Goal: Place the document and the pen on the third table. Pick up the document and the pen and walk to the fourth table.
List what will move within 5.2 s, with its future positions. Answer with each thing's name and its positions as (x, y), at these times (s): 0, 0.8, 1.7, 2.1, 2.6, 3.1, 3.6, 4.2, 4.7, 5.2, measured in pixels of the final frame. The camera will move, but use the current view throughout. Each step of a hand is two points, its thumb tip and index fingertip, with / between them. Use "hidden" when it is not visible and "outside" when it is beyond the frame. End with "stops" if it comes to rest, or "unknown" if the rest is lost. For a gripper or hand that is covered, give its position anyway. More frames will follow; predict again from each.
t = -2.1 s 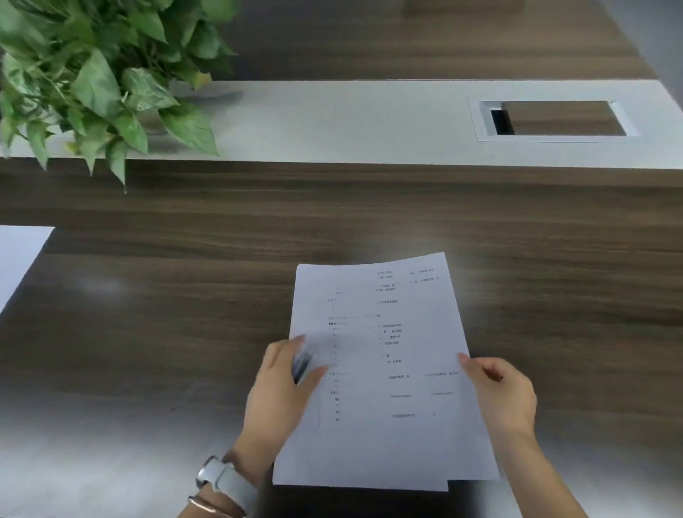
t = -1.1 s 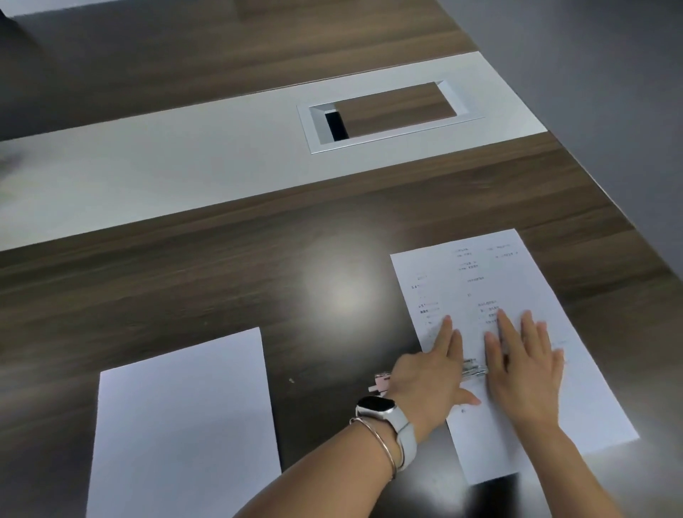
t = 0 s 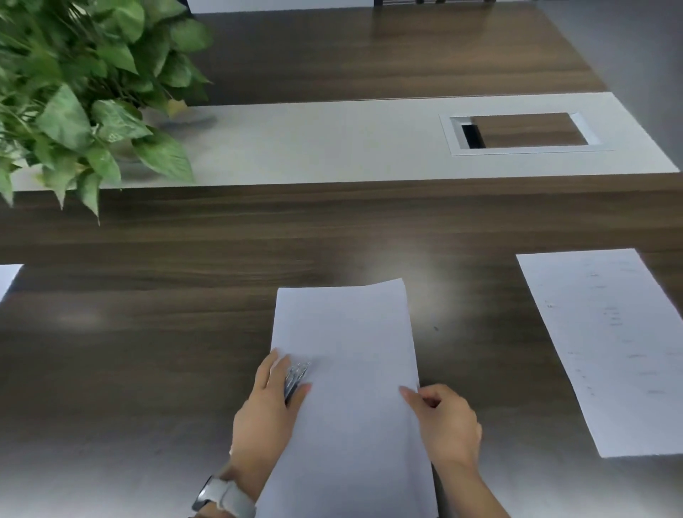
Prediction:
stack of papers: (346, 411) (346, 411) (346, 411) (346, 411) (346, 411) (346, 411) (342, 397) (341, 401) (313, 410) outside
bunch of pens: (292, 382) (468, 379) (483, 381) (513, 351) (413, 389) (285, 394) (243, 404) (256, 424) (225, 433) outside
sheet with sparse printed text: (617, 344) (638, 337) (640, 348) (633, 351) (633, 351) (633, 351) (633, 351) (633, 351) (633, 351) hidden
blank white sheet: (346, 404) (472, 356) (494, 359) stops
clear pen with black grip: hidden hidden hidden hidden hidden (454, 345) (451, 356) stops
sheet with printed tables: hidden (345, 376) (345, 376) (345, 376) (345, 376) (345, 376) (341, 397) (340, 402) (311, 412) outside
left hand: (307, 377)/(290, 351) (509, 409)/(499, 336) (528, 414)/(518, 340) (547, 341)/(519, 347) (415, 333)/(431, 344) (306, 356)/(308, 362) (262, 389)/(263, 388) (278, 393)/(280, 399) (246, 409)/(250, 402) outside
right hand: (406, 384)/(412, 398) (565, 344)/(587, 332) (585, 352)/(606, 334) (574, 334)/(576, 327) (410, 390)/(410, 389) (455, 357)/(459, 361) (438, 381)/(459, 367) (385, 419)/(408, 383) (357, 408)/(397, 384) (277, 512)/(280, 501)

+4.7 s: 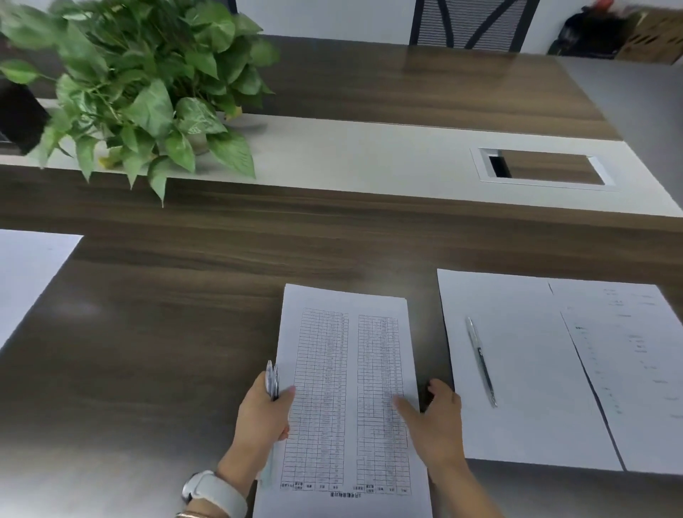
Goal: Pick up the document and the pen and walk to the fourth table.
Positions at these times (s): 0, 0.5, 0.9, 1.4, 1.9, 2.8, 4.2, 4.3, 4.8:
stack of papers: (346, 397) outside outside hidden hidden hidden outside outside outside
bunch of pens: (270, 406) outside hidden hidden hidden hidden hidden outside outside
sheet with printed tables: (346, 397) outside outside hidden hidden hidden outside outside outside
left hand: (290, 386)/(293, 380) outside unknown
right hand: (393, 395)/(428, 378) (326, 475)/(326, 468) outside unknown

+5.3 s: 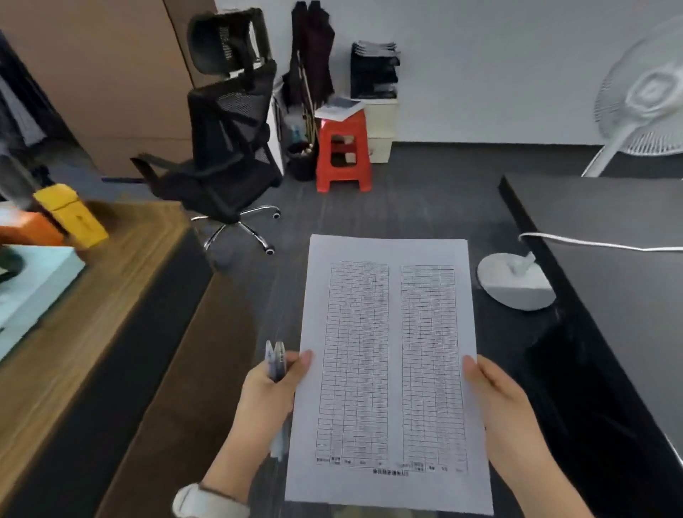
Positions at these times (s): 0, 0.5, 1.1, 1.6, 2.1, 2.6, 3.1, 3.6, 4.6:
stack of papers: (390, 364) (417, 128) (471, 61) (547, 39) (653, 39) outside outside outside outside
bunch of pens: (277, 397) (359, 163) (431, 84) (510, 56) (619, 52) outside outside outside outside
sheet with printed tables: (390, 364) (417, 127) (471, 59) (548, 34) (655, 29) outside outside outside outside
left hand: (308, 354)/(318, 365) (375, 148)/(376, 156) (445, 78)/(445, 83) (523, 52)/(523, 55) (636, 49)/(632, 54) outside outside outside outside
right hand: (460, 361)/(441, 364) (454, 148)/(445, 159) (496, 79)/(487, 81) (566, 55)/(559, 56) (667, 53)/(660, 53) outside outside outside outside

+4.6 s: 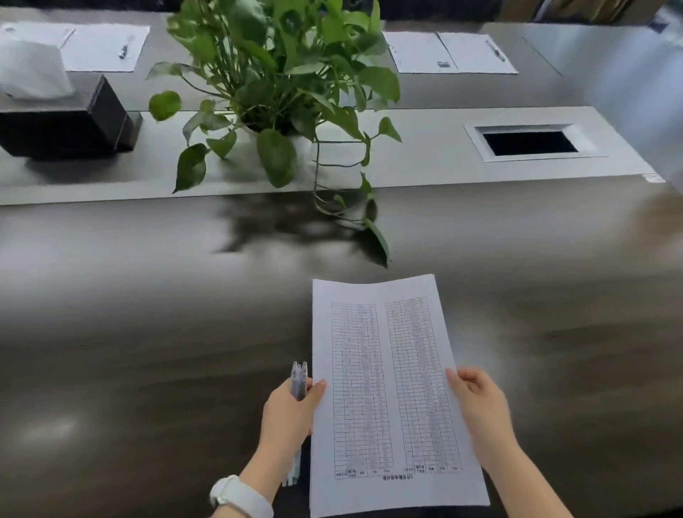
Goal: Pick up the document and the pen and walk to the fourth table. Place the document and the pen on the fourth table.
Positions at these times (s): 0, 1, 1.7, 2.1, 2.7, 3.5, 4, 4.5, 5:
stack of papers: (388, 387) (427, 385) (393, 361) stops
bunch of pens: (295, 420) (342, 399) (510, 342) (539, 329) (504, 333) (341, 373) (477, 370) (505, 357) (517, 356)
sheet with printed tables: (388, 387) (432, 380) (578, 334) (607, 322) (624, 317) (616, 320) (616, 320) (629, 319) (631, 323)
blank white sheet: hidden hidden (455, 315) (455, 315) (455, 315) (410, 382) (485, 354) (501, 337) (506, 339)
left hand: (321, 377)/(323, 392) (356, 385)/(348, 399) (564, 355)/(546, 306) (589, 339)/(569, 294) (515, 327)/(505, 314) (351, 365)/(351, 366) (531, 385)/(506, 323) (551, 367)/(529, 316) (564, 368)/(544, 313)
right hand: (448, 370)/(446, 374) (489, 354)/(486, 359) (649, 310)/(642, 311) (613, 312)/(619, 297) (598, 311)/(612, 303) (464, 375)/(472, 388) (536, 336)/(537, 344) (604, 328)/(613, 313) (605, 331)/(619, 314)

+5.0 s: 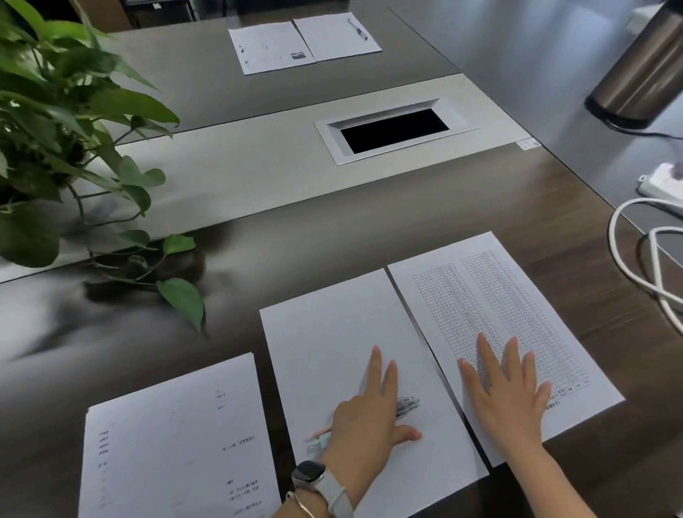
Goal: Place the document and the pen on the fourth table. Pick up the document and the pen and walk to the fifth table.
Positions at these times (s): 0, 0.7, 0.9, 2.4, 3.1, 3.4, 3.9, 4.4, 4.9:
stack of papers: (179, 467) (179, 467) (179, 467) outside outside outside hidden hidden hidden
bunch of pens: (363, 423) (328, 433) (272, 466) outside outside hidden hidden hidden hidden
sheet with printed tables: (496, 342) (482, 339) (482, 339) (482, 339) (482, 339) hidden hidden hidden hidden
clear pen with black grip: hidden hidden (302, 459) (317, 410) (317, 410) hidden hidden hidden hidden
sheet with two text columns: (179, 465) (179, 465) (179, 465) outside outside outside hidden hidden hidden
left hand: (417, 427)/(396, 353) (342, 369)/(353, 391) (280, 391)/(299, 410) outside outside unknown
right hand: (463, 363)/(485, 330) (347, 435)/(342, 431) (285, 489)/(297, 474) (247, 517)/(284, 479) outside outside unknown

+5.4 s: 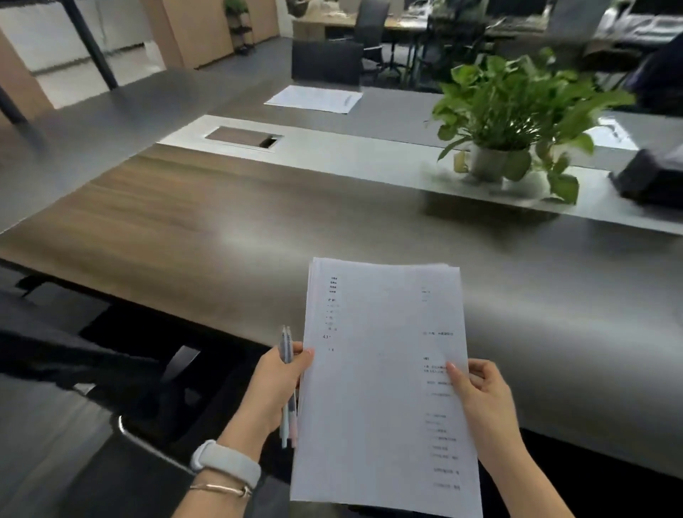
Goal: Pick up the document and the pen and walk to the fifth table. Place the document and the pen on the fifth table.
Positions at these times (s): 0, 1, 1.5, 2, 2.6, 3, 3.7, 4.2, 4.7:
stack of papers: (385, 379) (466, 310) (454, 311) (452, 281) stops
bunch of pens: (288, 386) (403, 291) (398, 274) (511, 306) (546, 326) (539, 318) (553, 343) (560, 345) (559, 347)
sheet with two text columns: (385, 379) (469, 299) (480, 307) (586, 319) (646, 342) outside outside outside outside
blank white sheet: hidden hidden hidden hidden hidden (599, 334) (600, 342) (605, 344) (606, 346)
left hand: (312, 348)/(316, 351) (416, 276)/(420, 279) (403, 268)/(406, 279) (527, 311)/(545, 295) (550, 350)/(585, 309) (540, 333)/(582, 296) (547, 363)/(610, 326) (557, 368)/(617, 328) (558, 375)/(607, 336)
right hand: (445, 361)/(452, 366) (519, 295)/(514, 298) (529, 299)/(526, 303) (639, 313)/(636, 314) (625, 328)/(637, 318) outside outside outside outside

